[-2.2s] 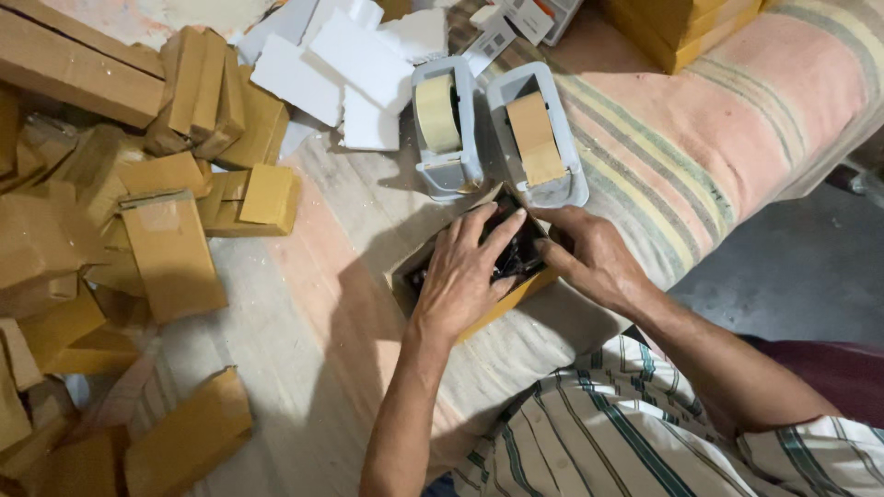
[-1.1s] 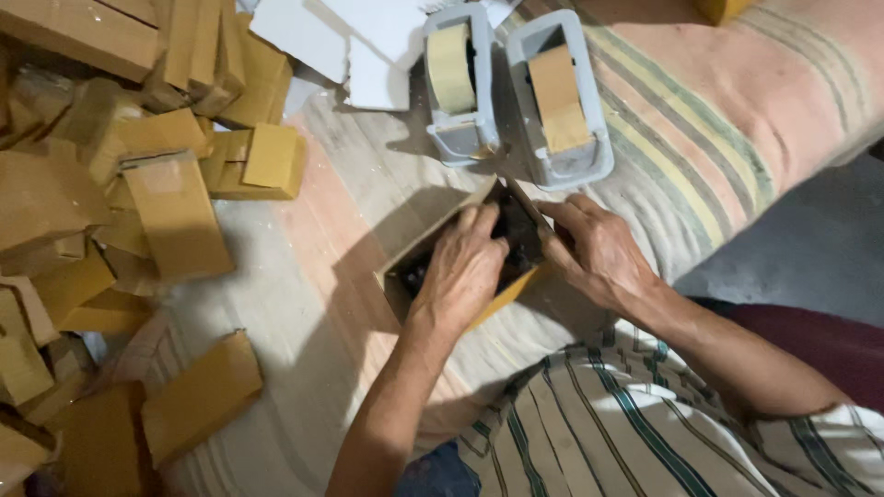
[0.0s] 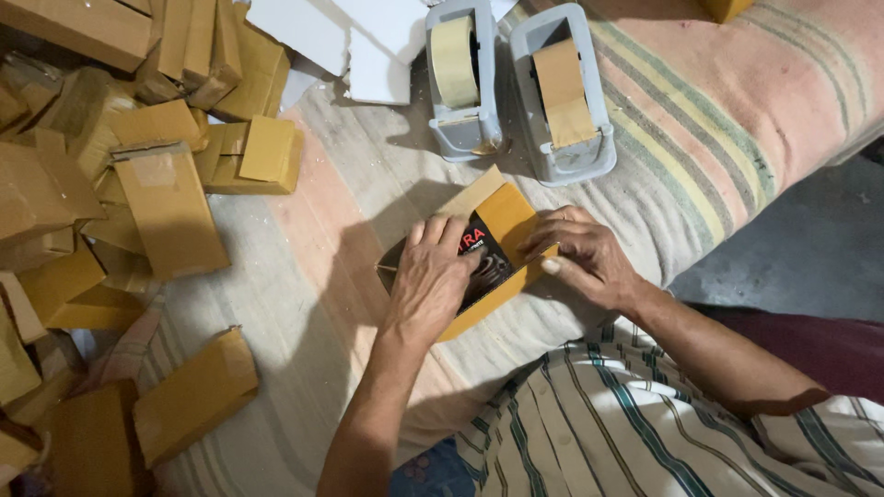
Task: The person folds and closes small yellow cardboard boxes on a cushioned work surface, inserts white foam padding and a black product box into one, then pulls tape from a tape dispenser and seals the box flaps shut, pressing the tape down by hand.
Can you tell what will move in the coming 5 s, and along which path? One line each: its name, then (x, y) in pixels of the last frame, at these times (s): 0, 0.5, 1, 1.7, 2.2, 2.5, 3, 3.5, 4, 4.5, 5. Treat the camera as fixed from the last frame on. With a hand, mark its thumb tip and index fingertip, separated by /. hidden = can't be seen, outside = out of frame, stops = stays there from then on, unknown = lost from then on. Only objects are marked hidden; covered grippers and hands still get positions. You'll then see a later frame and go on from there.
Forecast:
yellow cardboard box: (495, 255) (467, 260) (458, 256) (455, 253) (459, 255) (463, 259) (465, 266) (464, 266) (452, 278) (460, 266) (486, 253)
black product box: (477, 260) (455, 271) (450, 264) (446, 269) (454, 264) (463, 263) (463, 254) (458, 247) (457, 254) hidden hidden
left hand: (479, 263)/(481, 252) (458, 356)/(396, 314) (460, 319)/(372, 281) (425, 340)/(378, 292) (420, 326)/(415, 277) (438, 324)/(436, 284) (439, 311)/(427, 286) (426, 304)/(383, 280) (430, 305)/(375, 282) (444, 317)/(408, 277) (389, 367)/(374, 299)
right hand: (547, 263)/(531, 254) (572, 282)/(533, 198) (525, 280)/(500, 249) (504, 286)/(470, 197) (526, 235)/(500, 204) (533, 271)/(516, 235) (533, 250)/(531, 256) (537, 247)/(528, 192) (481, 272)/(465, 213) (490, 307)/(469, 234) (395, 352)/(380, 282)

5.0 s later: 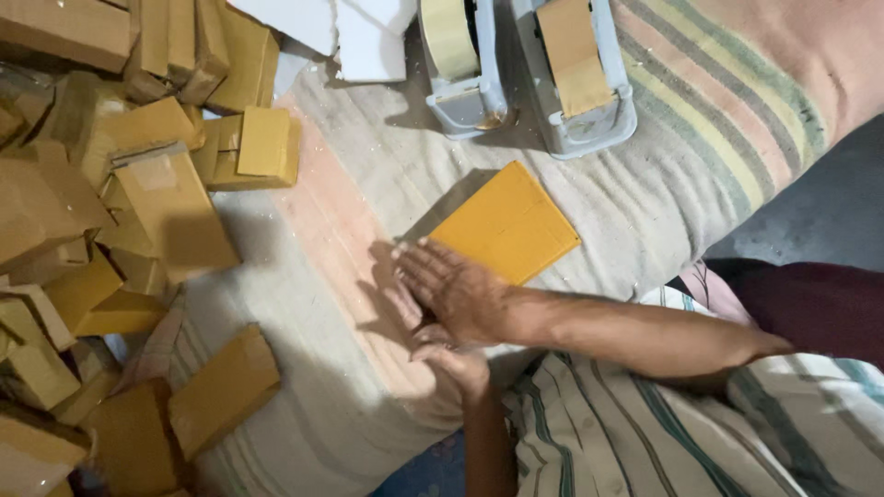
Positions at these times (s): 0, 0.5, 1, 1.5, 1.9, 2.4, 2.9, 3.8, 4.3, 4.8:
yellow cardboard box: (503, 232) (476, 252) (448, 267) (494, 243) (501, 240) (514, 213) (485, 268) (479, 248) stops
left hand: (408, 358)/(389, 287) (413, 319)/(399, 269) (505, 195)/(489, 182) (448, 220)/(435, 221) (470, 198)/(452, 195) (427, 231)/(428, 228) (432, 234)/(430, 231) (510, 309)/(463, 245) (498, 309)/(434, 257) (503, 296)/(448, 246)
right hand: (415, 340)/(393, 269) (478, 240)/(481, 170) (518, 216)/(511, 162) (521, 215)/(514, 158) (521, 215)/(512, 158) (426, 242)/(439, 228) (458, 230)/(464, 219) (503, 299)/(471, 221) (545, 235)/(511, 173) (525, 280)/(484, 211)

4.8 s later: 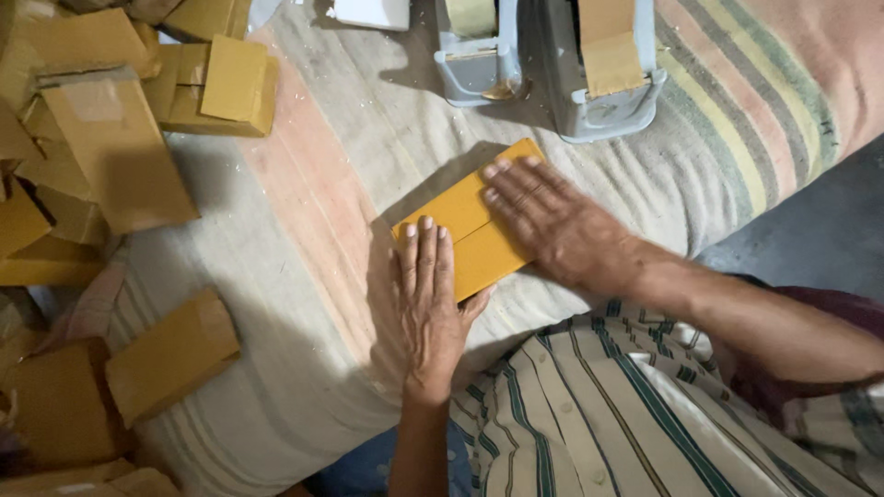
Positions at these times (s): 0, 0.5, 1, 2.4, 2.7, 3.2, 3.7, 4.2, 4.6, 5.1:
yellow cardboard box: (477, 228) (472, 222) (471, 236) (453, 222) (455, 221) (486, 215) (513, 197) (509, 209) (508, 206) (490, 214)
left hand: (490, 283)/(440, 226) (441, 247)/(393, 236) (442, 290)/(365, 253) (375, 291)/(350, 243) (380, 203)/(383, 187) (429, 208)/(400, 176) (505, 192)/(470, 146) (505, 153)/(489, 151) (489, 154)/(477, 159) (448, 182)/(437, 180)
right hand: (516, 269)/(482, 192) (500, 206)/(549, 130) (518, 231)/(521, 149) (459, 150)/(473, 132) (483, 171)/(494, 122) (522, 204)/(547, 131) (541, 199)/(560, 133) (555, 193)/(565, 135) stops

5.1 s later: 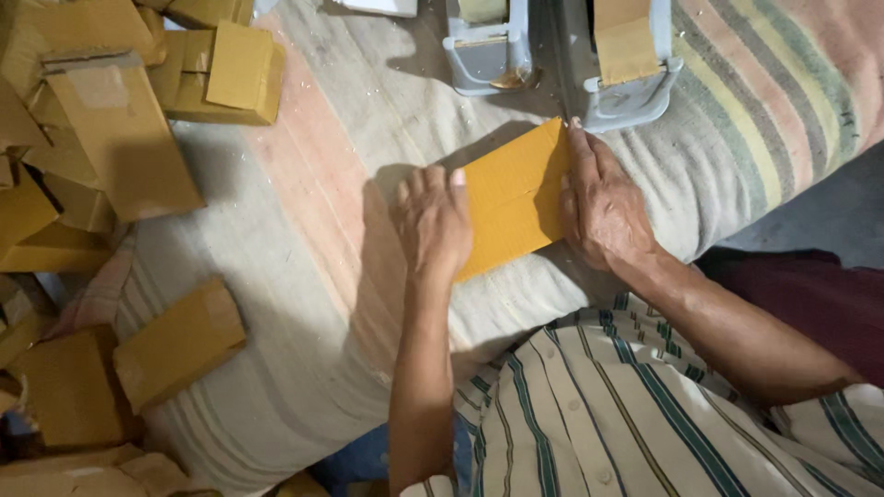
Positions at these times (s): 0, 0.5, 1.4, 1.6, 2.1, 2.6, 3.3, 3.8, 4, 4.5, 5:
yellow cardboard box: (500, 204) (490, 201) (490, 209) (493, 205) (482, 208) (509, 234) (533, 229) (616, 219) (627, 212) stops
brown packing tape roll: (624, 34) (624, 34) (624, 34) (624, 34) (624, 34) (624, 34) (624, 34) (624, 34) (624, 34) (624, 34) outside
left hand: (458, 171)/(446, 169) (446, 245)/(420, 214) (435, 257)/(416, 224) (431, 278)/(415, 226) (448, 261)/(420, 235) (494, 197)/(415, 179) (536, 193)/(525, 168) (609, 166)/(602, 144) (620, 156)/(609, 132) (619, 153)/(600, 134) (617, 152)/(594, 134)
right hand: (569, 183)/(582, 122) (489, 231)/(515, 153) (514, 197)/(525, 130) (458, 248)/(464, 171) (489, 205)/(498, 134) (529, 276)/(578, 197) (546, 256)/(587, 183) (638, 186)/(667, 114) (651, 167)/(689, 99) (693, 79)/(692, 61) (624, 60)/(636, 73)

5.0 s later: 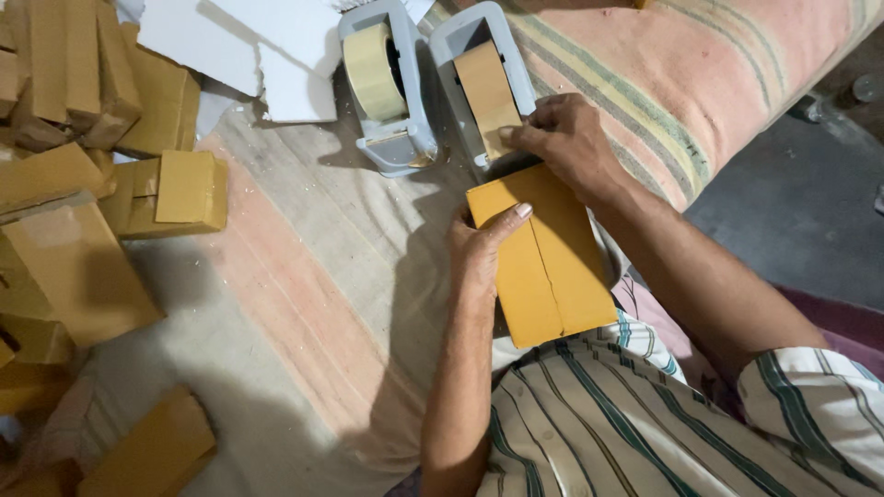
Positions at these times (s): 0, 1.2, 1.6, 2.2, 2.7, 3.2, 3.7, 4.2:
yellow cardboard box: (544, 257) (548, 271) (547, 266) (564, 266) (558, 262) (557, 263) (557, 262) (553, 257)
left hand: (523, 207)/(504, 194) (525, 212)/(505, 198) (526, 209)/(504, 198) (541, 206)/(517, 195) (538, 214)/(514, 198) (535, 209)/(512, 199) (532, 210)/(505, 198) (529, 218)/(499, 200)
right hand: (508, 135)/(524, 141) (530, 186)/(557, 164) (533, 151)/(560, 117) (533, 182)/(567, 154) (544, 190)/(574, 164) (546, 195)/(575, 167) (542, 198)/(572, 167) (551, 212)/(593, 213)

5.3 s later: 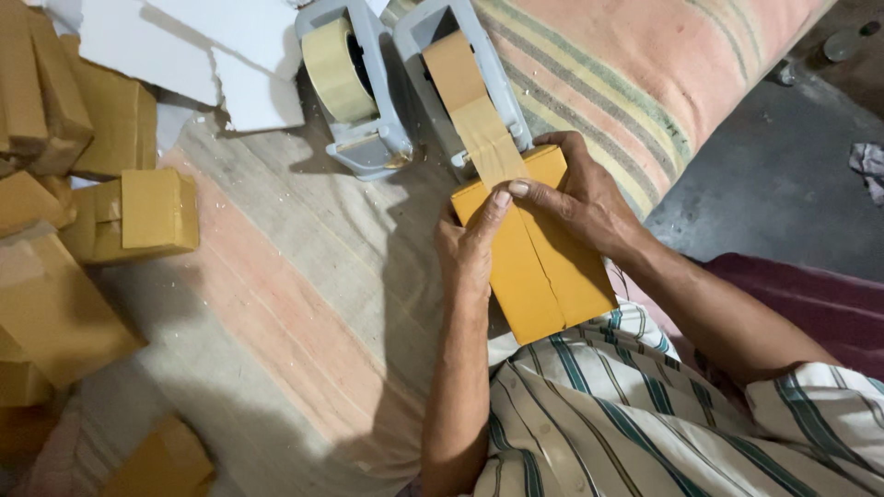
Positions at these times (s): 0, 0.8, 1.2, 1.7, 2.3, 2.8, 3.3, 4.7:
yellow cardboard box: (535, 248) (534, 250) (505, 192) (514, 211) (515, 233) (521, 254) (539, 283) (541, 282)
brown packing tape roll: (460, 83) (455, 79) (450, 56) (452, 74) (451, 71) (452, 66) (449, 75) (453, 81)
left hand: (499, 192)/(483, 182) (491, 198)/(468, 186) (493, 215)/(438, 194) (525, 244)/(429, 218) (488, 215)/(469, 215) (484, 271)/(463, 255) (486, 315)/(473, 263) (492, 295)/(463, 251)
right hand: (514, 186)/(544, 144) (527, 183)/(531, 159) (531, 196)/(558, 149) (528, 234)/(573, 154) (569, 176)/(551, 185) (581, 230)/(561, 222) (585, 261)/(563, 215) (544, 222)/(540, 174)

